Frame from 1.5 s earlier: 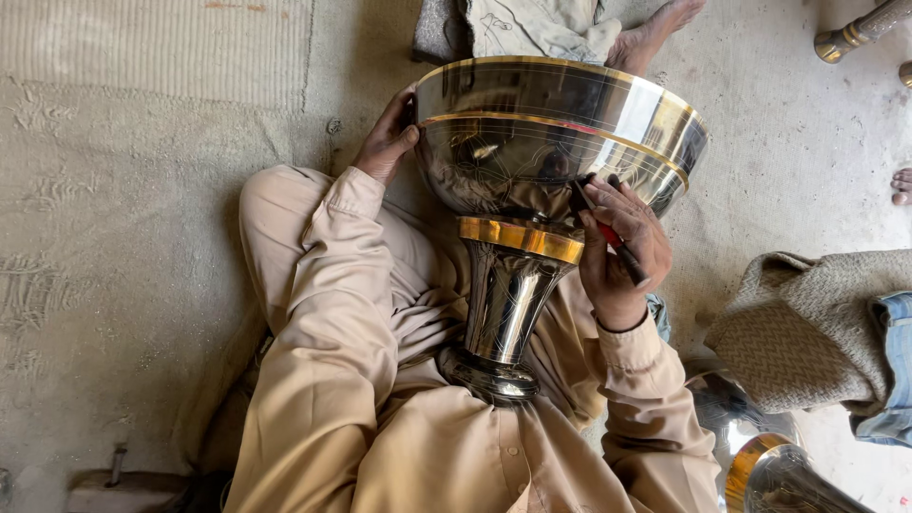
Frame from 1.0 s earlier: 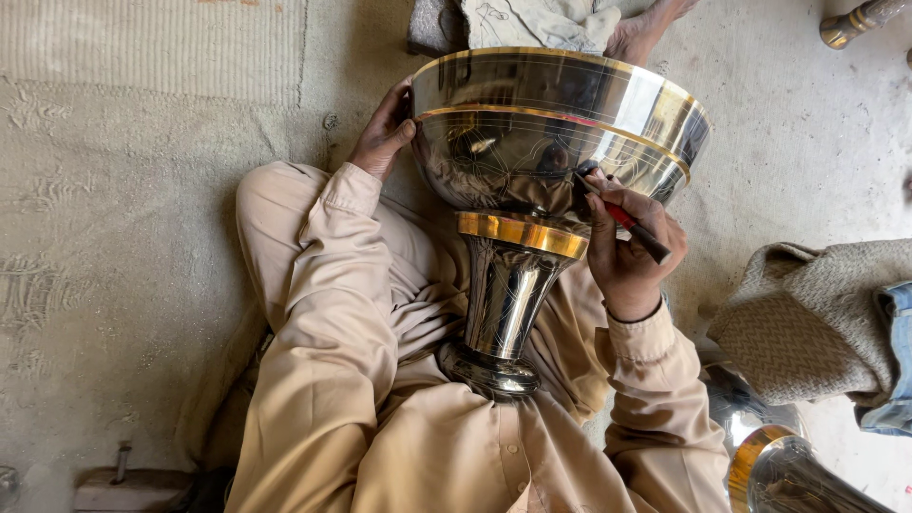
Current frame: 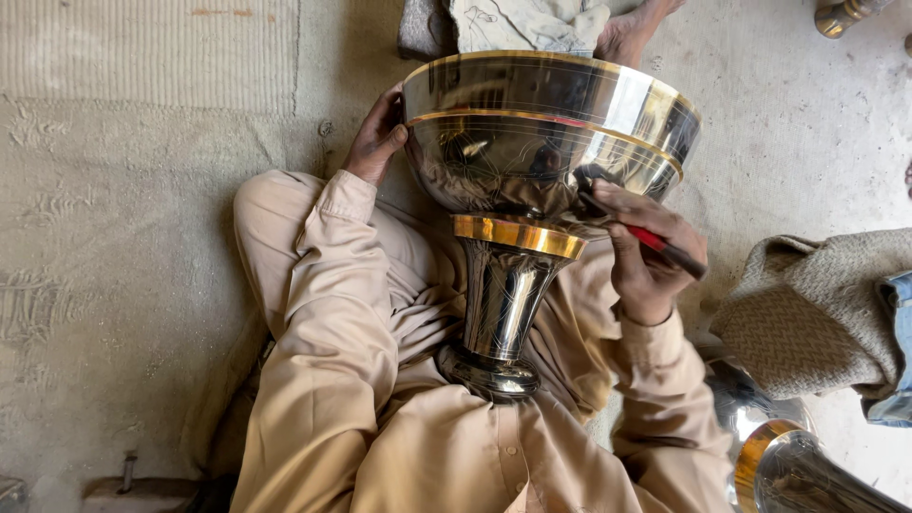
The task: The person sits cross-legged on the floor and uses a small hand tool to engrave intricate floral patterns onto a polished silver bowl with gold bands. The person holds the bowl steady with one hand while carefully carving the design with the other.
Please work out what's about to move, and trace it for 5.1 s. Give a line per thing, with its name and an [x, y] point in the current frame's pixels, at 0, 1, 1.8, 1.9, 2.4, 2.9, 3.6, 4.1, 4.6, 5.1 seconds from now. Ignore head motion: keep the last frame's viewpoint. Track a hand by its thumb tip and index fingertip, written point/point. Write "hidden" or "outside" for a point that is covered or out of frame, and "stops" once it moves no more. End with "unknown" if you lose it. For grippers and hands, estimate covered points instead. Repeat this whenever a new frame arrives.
red-handled engraving tool: [646, 238] [621, 242] [601, 253] [600, 252] [622, 236] [606, 223] [614, 219] [616, 223] [620, 219] [623, 252]
right hand: [605, 213]/[613, 208] [598, 201]/[612, 221] [582, 207]/[592, 229] [580, 209]/[591, 228] [597, 207]/[609, 209] [578, 198]/[595, 202] [582, 201]/[601, 202] [582, 202]/[600, 204] [590, 205]/[601, 209] [603, 222]/[616, 232]

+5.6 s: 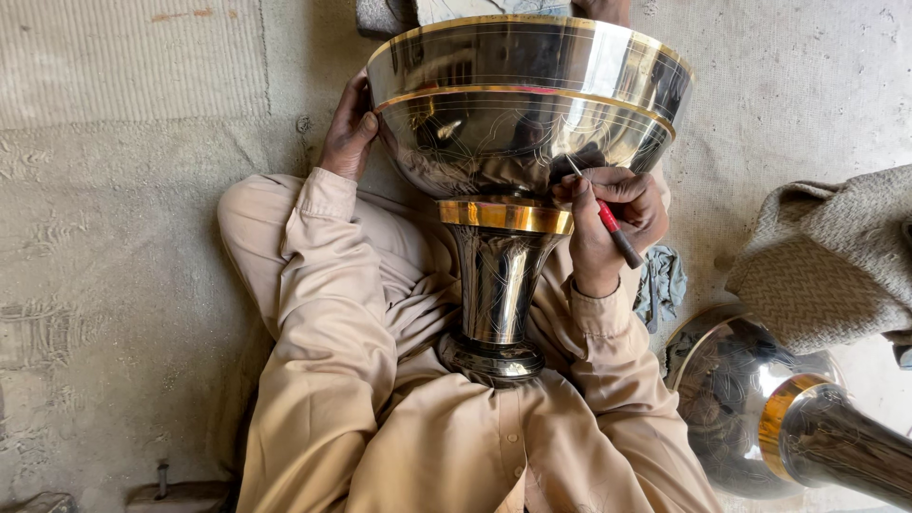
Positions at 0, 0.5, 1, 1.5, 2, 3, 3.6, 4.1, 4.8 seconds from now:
red-handled engraving tool: [607, 218] [607, 220] [594, 225] [585, 229] [577, 227] [588, 229] [575, 239] [555, 245] [539, 247]
right hand: [589, 175]/[599, 193] [586, 178]/[598, 196] [574, 182]/[585, 200] [565, 187]/[576, 204] [557, 188]/[571, 205] [561, 189]/[575, 206] [551, 199]/[571, 220] [537, 201]/[556, 228] [524, 213]/[540, 230]

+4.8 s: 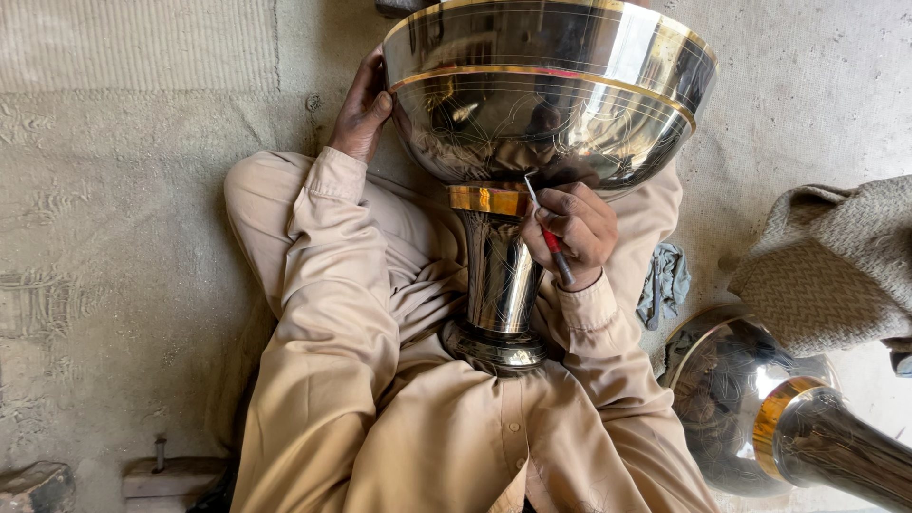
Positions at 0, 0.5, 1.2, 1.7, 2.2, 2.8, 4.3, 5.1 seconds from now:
silver pedestal bowl with gold bands: [530, 145] [532, 143] [533, 142] [533, 142] [533, 141] [533, 141] [526, 139] [545, 84]
red-handled engraving tool: [550, 238] [605, 219] [618, 206] [615, 209] [619, 220] [623, 229] [714, 154] [689, 136]
left hand: [391, 96]/[389, 30] [396, 93]/[392, 28] [396, 94]/[392, 29] [397, 92]/[394, 28] [396, 91]/[392, 26] [396, 90]/[392, 24] [458, 219]/[481, 213] [541, 241]/[546, 227]
right hand: [536, 203]/[552, 221] [583, 189]/[597, 193] [589, 176]/[608, 183] [588, 181]/[602, 184] [593, 190]/[600, 191] [596, 195]/[604, 204] [719, 127]/[712, 110] [686, 110]/[681, 93]

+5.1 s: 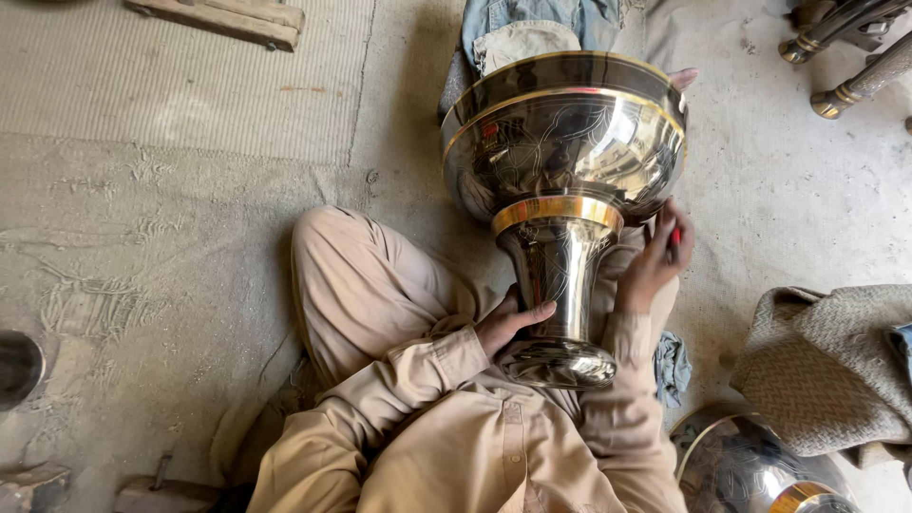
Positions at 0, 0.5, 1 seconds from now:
silver pedestal bowl with gold bands: [560, 185] [576, 178] [577, 200]
red-handled engraving tool: [677, 237] [685, 369] [701, 378]
left hand: [550, 307]/[556, 300] [590, 304]/[598, 302] [547, 113]/[525, 79]
right hand: [673, 216]/[669, 204] [686, 352]/[671, 329] [696, 359]/[674, 345]

